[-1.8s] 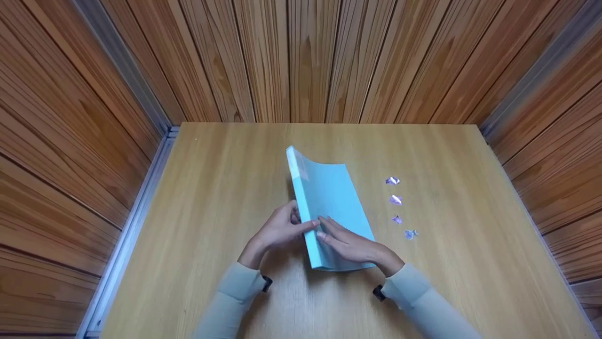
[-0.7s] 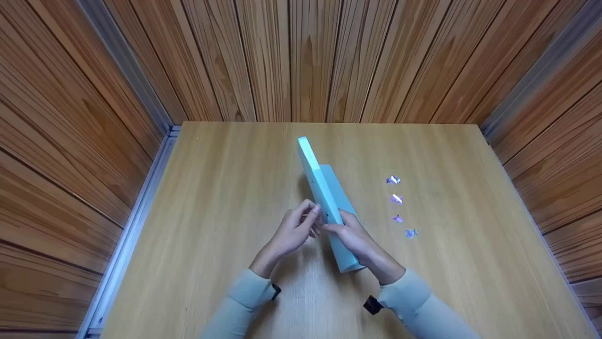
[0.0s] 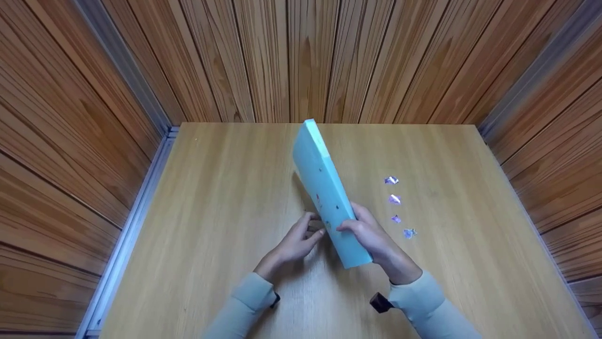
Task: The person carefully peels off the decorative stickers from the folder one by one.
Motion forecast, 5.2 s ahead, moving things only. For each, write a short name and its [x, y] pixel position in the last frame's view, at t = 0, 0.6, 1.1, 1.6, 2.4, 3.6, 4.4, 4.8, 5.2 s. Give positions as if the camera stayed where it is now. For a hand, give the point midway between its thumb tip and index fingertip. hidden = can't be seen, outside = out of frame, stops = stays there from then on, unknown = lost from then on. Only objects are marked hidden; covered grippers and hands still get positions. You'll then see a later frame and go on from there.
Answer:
light blue folder: [327, 194] [337, 188] [336, 188] [330, 194] [327, 207] stops
left hand: [328, 223] [318, 218] [308, 214] [300, 212] [298, 218] [299, 219] [308, 213] stops
right hand: [339, 212] [361, 195] [366, 195] [369, 197] [369, 211] stops

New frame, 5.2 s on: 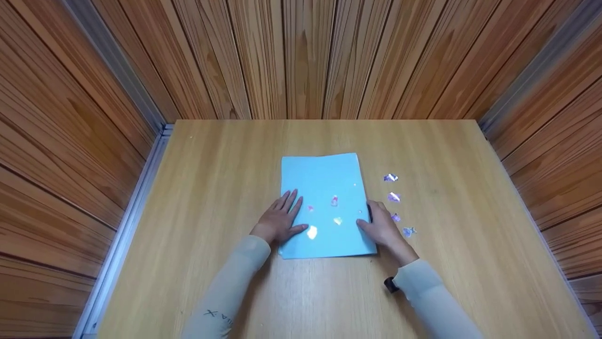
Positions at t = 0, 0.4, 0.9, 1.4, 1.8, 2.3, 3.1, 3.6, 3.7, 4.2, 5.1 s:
right hand: [368, 208] [354, 204] [342, 199] stops

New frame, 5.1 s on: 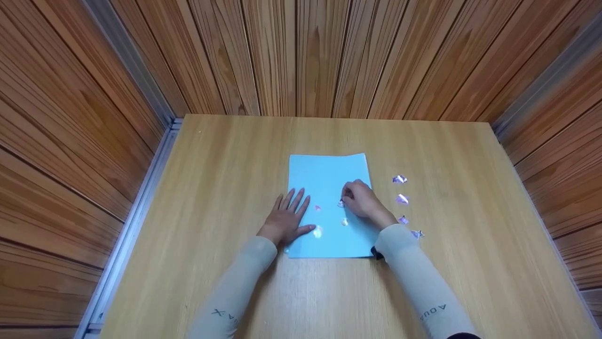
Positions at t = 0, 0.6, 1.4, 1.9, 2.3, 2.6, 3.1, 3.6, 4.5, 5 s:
pink rabbit sticker: [340, 202] [341, 202] [341, 202] [342, 202] [342, 202] [342, 202] [342, 202] [342, 202] [353, 211] [365, 220]

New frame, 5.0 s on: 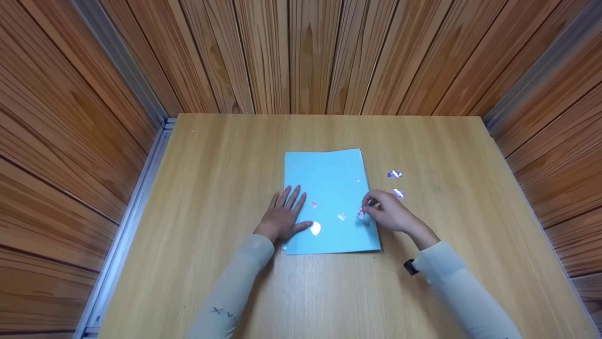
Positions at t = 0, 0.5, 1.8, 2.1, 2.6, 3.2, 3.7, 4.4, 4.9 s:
pink rabbit sticker: [361, 215] [376, 222] [394, 251] [394, 251] [393, 252] hidden hidden hidden hidden
right hand: [366, 208] [382, 216] [398, 249] [398, 248] [397, 244] [369, 230] [354, 224] [346, 218] [345, 217]

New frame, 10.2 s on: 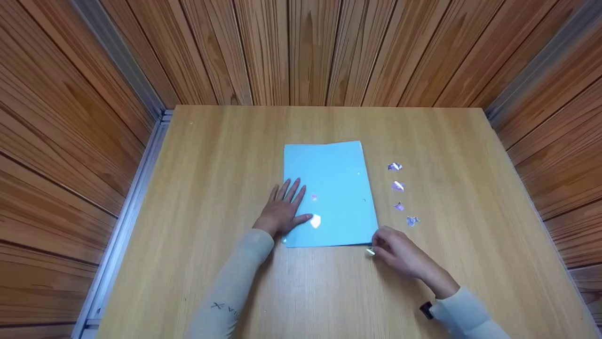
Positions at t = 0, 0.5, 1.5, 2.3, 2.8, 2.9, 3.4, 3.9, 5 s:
right hand: [373, 246] [378, 259] [378, 260] [354, 233] [336, 221] [333, 218] [320, 214] stops

